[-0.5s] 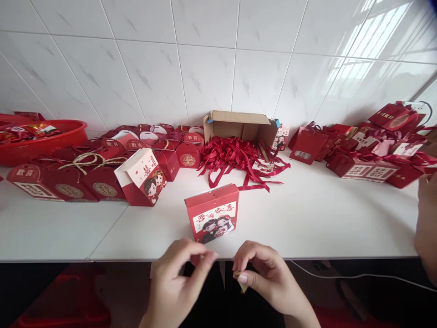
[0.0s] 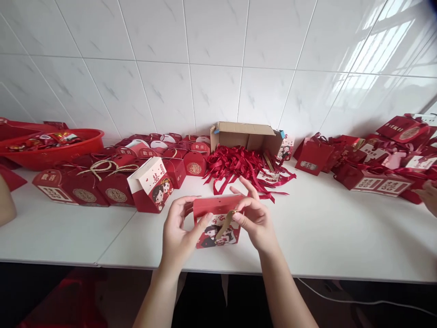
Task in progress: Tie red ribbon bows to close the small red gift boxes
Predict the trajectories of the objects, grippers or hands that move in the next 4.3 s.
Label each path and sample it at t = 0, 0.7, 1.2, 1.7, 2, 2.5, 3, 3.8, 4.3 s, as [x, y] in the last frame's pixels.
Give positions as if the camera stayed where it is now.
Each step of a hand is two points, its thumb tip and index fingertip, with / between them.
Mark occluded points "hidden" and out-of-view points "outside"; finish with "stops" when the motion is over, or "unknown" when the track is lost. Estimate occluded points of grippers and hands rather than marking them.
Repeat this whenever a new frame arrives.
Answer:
red gift box with couple picture: [217, 221] [219, 229] [219, 227] [219, 231] [221, 236] [233, 233] [232, 264] [237, 258] [236, 254]
gold ribbon strap: [225, 226] [219, 237] [218, 239] [221, 241] [227, 240] [203, 239] [207, 278] [220, 293] [221, 289]
left hand: [210, 215]/[196, 202] [213, 223]/[199, 202] [209, 218]/[202, 210] [211, 216]/[211, 217] [212, 225]/[212, 226] [207, 239]/[199, 231] [204, 257]/[192, 242] [230, 277]/[236, 265] [232, 269]/[235, 261]
right hand: [232, 217]/[237, 217] [222, 226]/[225, 227] [220, 228]/[222, 228] [220, 223]/[220, 223] [225, 222]/[232, 211] [238, 241]/[249, 238] [243, 293]/[260, 283] [241, 285]/[253, 283] [242, 279]/[249, 280]

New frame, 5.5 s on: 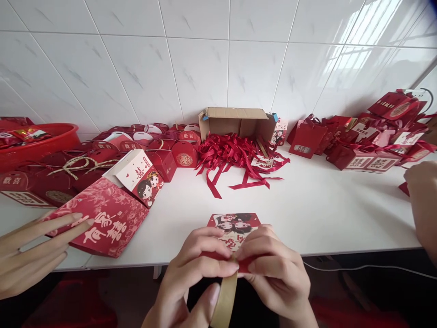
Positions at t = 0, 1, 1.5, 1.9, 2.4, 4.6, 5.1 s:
red gift box with couple picture: [232, 237] [233, 234] [232, 233] [239, 234] [271, 222] [328, 152] [328, 152]
gold ribbon strap: [225, 300] [232, 295] [238, 289] [241, 276] [281, 204] [339, 132] [339, 132]
left hand: [220, 288]/[235, 276] [227, 280]/[237, 276] [226, 273]/[243, 267] [231, 263]/[243, 252] [199, 233]/[194, 211] unknown
right hand: [245, 267]/[246, 278] [246, 259]/[246, 270] [246, 257]/[253, 264] [246, 249]/[254, 249] [278, 218]/[279, 203] [241, 153]/[241, 150] [244, 149]/[245, 147]

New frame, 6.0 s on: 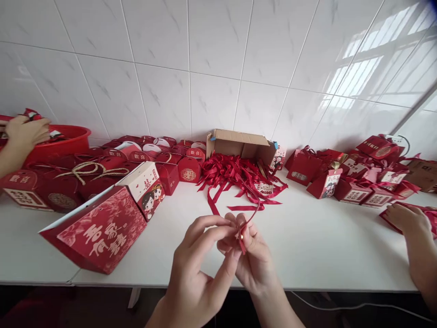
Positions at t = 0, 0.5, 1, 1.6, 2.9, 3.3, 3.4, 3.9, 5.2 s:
red floral gift box with large characters: [99, 232] [99, 232] [99, 232] [109, 228] [223, 260] [234, 303] [233, 310] outside [243, 304]
red ribbon strap with gold stud: [244, 230] [233, 241] [226, 271] [245, 256] [268, 256] [267, 243] [269, 248] [279, 284] [275, 291]
left hand: [230, 246]/[238, 233] [218, 253]/[226, 255] [214, 277]/[222, 292] [78, 236]/[49, 240] [212, 248]/[220, 243] [212, 278]/[231, 270] [219, 253]/[229, 238] [253, 287]/[271, 281] [241, 319]/[263, 291]
right hand: [242, 229]/[240, 226] [228, 250]/[226, 250] [225, 284]/[223, 290] [239, 270]/[238, 276] [236, 251]/[232, 251] [256, 282]/[260, 263] [262, 302]/[263, 275] outside/[281, 296] outside/[277, 306]

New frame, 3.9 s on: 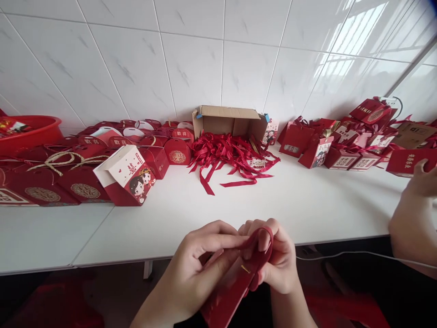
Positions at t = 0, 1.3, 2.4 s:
red floral gift box with large characters: [231, 287] [236, 268] [231, 239]
red ribbon strap with gold stud: [261, 244] [257, 251] [263, 279]
left hand: [237, 250]/[254, 242] [222, 277]/[245, 252] [223, 266]/[217, 239]
right hand: [257, 283]/[263, 254] [250, 283]/[259, 263] [249, 266]/[261, 274]

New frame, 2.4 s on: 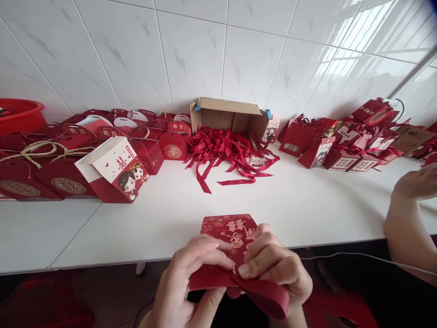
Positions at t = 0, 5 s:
red floral gift box with large characters: [231, 251] [366, 181]
red ribbon strap with gold stud: [265, 295] [398, 157]
cream-topped gift box with cartoon couple: [114, 169] [227, 215]
right hand: [249, 280]/[262, 288] [236, 221]/[230, 220]

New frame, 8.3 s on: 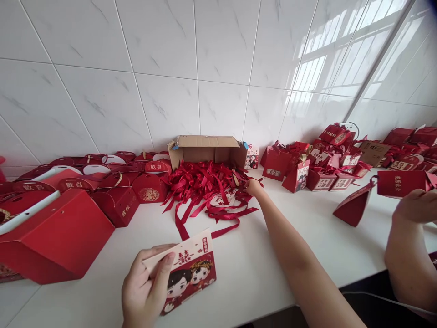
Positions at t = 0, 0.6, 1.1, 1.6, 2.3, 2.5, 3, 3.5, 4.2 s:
cream-topped gift box with cartoon couple: [184, 272] [183, 263] [170, 282] [170, 282] [170, 282] [170, 282] [170, 282] [171, 288] [173, 303]
dark red ribbon strap: [254, 184] [253, 209] outside outside outside outside outside [150, 324] [146, 317]
left hand: [172, 253]/[167, 252] [172, 245]/[162, 225] outside outside outside outside [158, 274]/[134, 266] [178, 260]/[163, 239] [175, 268]/[173, 270]

